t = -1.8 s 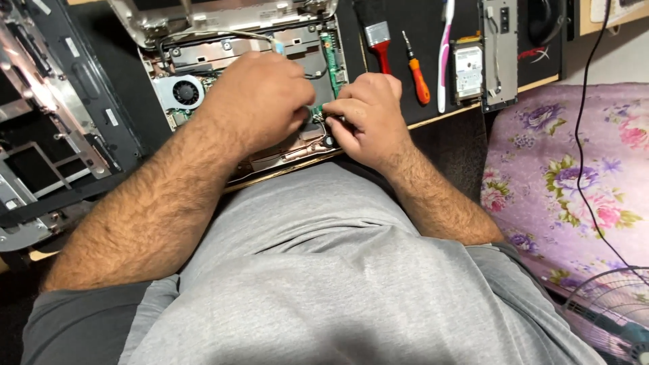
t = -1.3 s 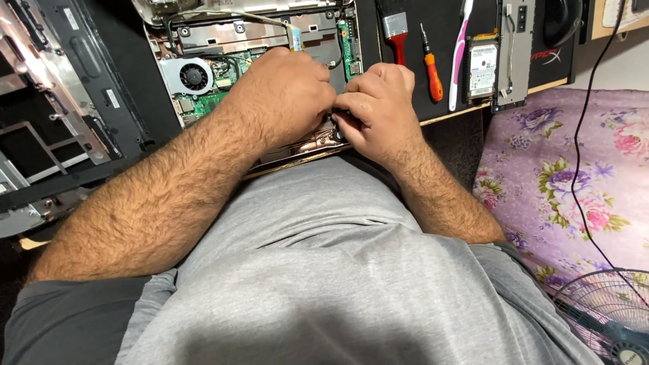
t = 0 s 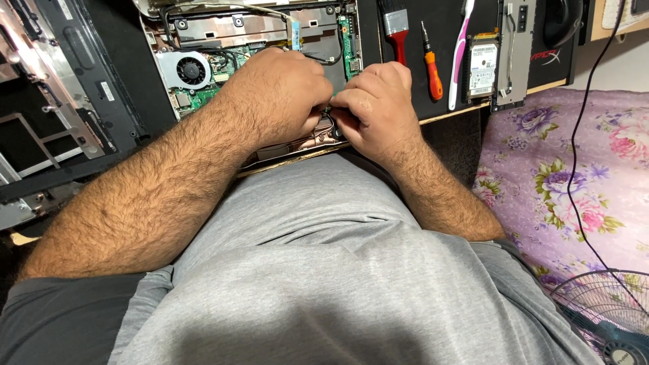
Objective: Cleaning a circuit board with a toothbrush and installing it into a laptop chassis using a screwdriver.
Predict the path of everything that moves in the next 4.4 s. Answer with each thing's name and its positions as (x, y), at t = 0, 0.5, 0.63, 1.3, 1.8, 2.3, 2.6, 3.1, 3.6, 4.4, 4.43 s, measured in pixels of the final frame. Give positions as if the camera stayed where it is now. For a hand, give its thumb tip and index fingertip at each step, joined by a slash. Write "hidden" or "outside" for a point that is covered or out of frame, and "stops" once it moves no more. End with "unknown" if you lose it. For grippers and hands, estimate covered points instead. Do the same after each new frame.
right hand: (331, 105)/(334, 100) (335, 102)/(338, 107) (338, 103)/(337, 109) (335, 105)/(339, 101) (341, 102)/(339, 106) (332, 108)/(333, 105) (334, 113)/(335, 107) (333, 107)/(335, 106) (333, 106)/(335, 106) (331, 121)/(342, 123) (330, 122)/(342, 123)

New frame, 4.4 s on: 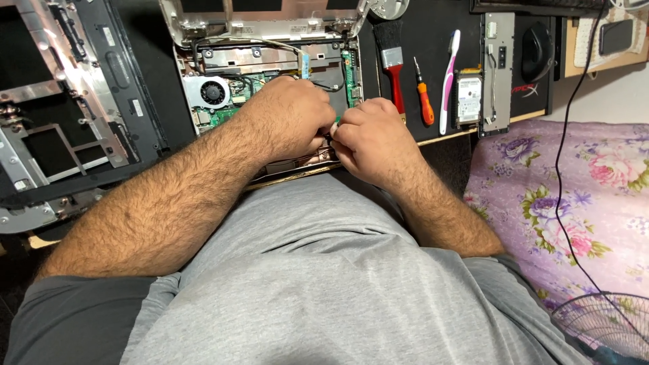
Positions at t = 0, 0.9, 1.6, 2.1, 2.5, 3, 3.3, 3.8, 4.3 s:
right hand: (333, 142)/(343, 143) (336, 135)/(338, 125) (342, 127)/(337, 121) (344, 120)/(342, 121) (341, 127)/(344, 124) (343, 127)/(345, 127) (342, 128)/(340, 122) stops

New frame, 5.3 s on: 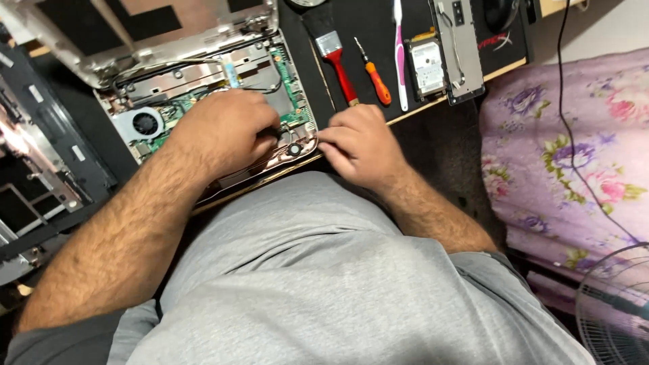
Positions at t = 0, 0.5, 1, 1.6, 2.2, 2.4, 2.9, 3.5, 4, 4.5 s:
thin cable with white connectors: (452, 49) (452, 49) (376, 101) (273, 171) (267, 173) (274, 160) (274, 158) (276, 156) (277, 156) (282, 150)
left hand: (270, 142)/(266, 131) (259, 215)/(259, 213) (263, 205)/(262, 190) (249, 178)/(249, 176) (220, 179)/(232, 173) (245, 188)/(248, 179) (238, 178)/(243, 173) (238, 176)/(245, 172) (243, 178)/(249, 173) (265, 157)/(261, 145)
right hand: (320, 145)/(320, 136) (468, 62)/(475, 44) (462, 66)/(465, 50) (336, 163)/(319, 134) (311, 147)/(300, 147) (310, 133)/(302, 133) (296, 122)/(297, 128) stops

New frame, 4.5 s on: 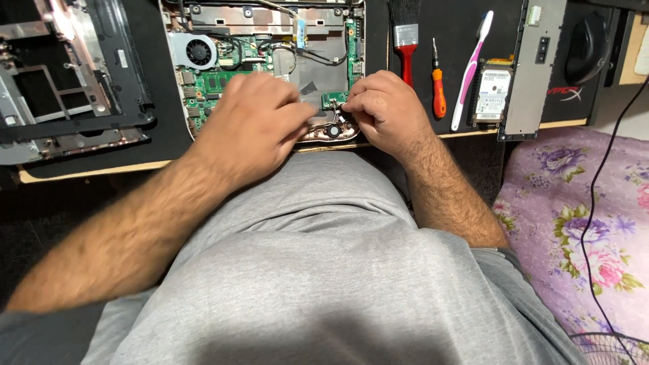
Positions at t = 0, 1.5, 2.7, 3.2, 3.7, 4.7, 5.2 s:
thin cable with white connectors: (316, 127) hidden (296, 132) (296, 133) (296, 132) (298, 126) (296, 126)
left hand: (307, 128)/(308, 115) (328, 112)/(325, 114) (257, 127)/(244, 131) (258, 127)/(245, 131) (260, 124)/(246, 129) (256, 121)/(250, 127) (258, 117)/(255, 126)
right hand: (348, 100)/(350, 110) (346, 115)/(349, 114) (342, 119)/(343, 109) (338, 127)/(339, 124) (342, 125)/(341, 124) (343, 119)/(340, 121) (339, 123)/(337, 123)

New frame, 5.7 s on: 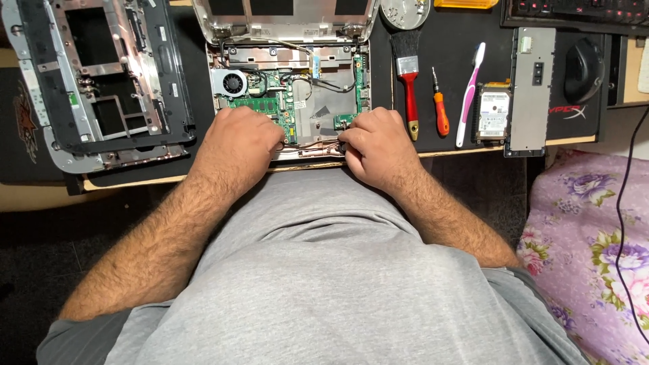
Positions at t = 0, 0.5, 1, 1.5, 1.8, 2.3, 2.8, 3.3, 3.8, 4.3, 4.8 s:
left hand: (276, 134)/(271, 143) (276, 133)/(270, 145) (283, 134)/(280, 147) (196, 223)/(192, 225) (193, 257)/(196, 254) (245, 188)/(246, 186) (252, 188)/(249, 188) (244, 184)/(242, 185) (241, 186)/(239, 189) stops
right hand: (349, 144)/(347, 140) (348, 145)/(346, 140) (353, 145)/(348, 140) (437, 196)/(426, 190) (420, 223)/(427, 234) (400, 197)/(409, 210) (383, 157)/(392, 170) (356, 157)/(369, 162) (351, 158)/(365, 162) stops

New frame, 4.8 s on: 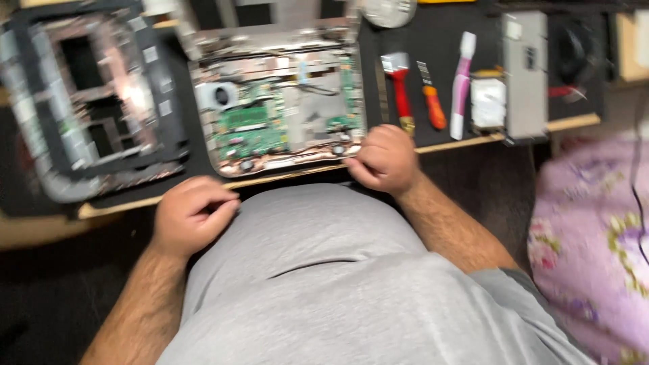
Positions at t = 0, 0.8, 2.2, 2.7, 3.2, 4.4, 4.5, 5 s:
small silver-green module card: (513, 30) (513, 30) (423, 66) (356, 103) (294, 138) stops
left hand: (237, 199)/(237, 197) (231, 196)/(229, 198) (239, 186)/(238, 182) (266, 155)/(256, 157) (265, 154)/(258, 156) (274, 168)/(270, 149) stops
right hand: (347, 160)/(361, 162) (512, 64)/(497, 66) (433, 80)/(427, 58) (300, 149)/(299, 130) (295, 144)/(295, 133) (292, 145)/(298, 139) (293, 145)/(295, 137) (304, 144)/(289, 127)

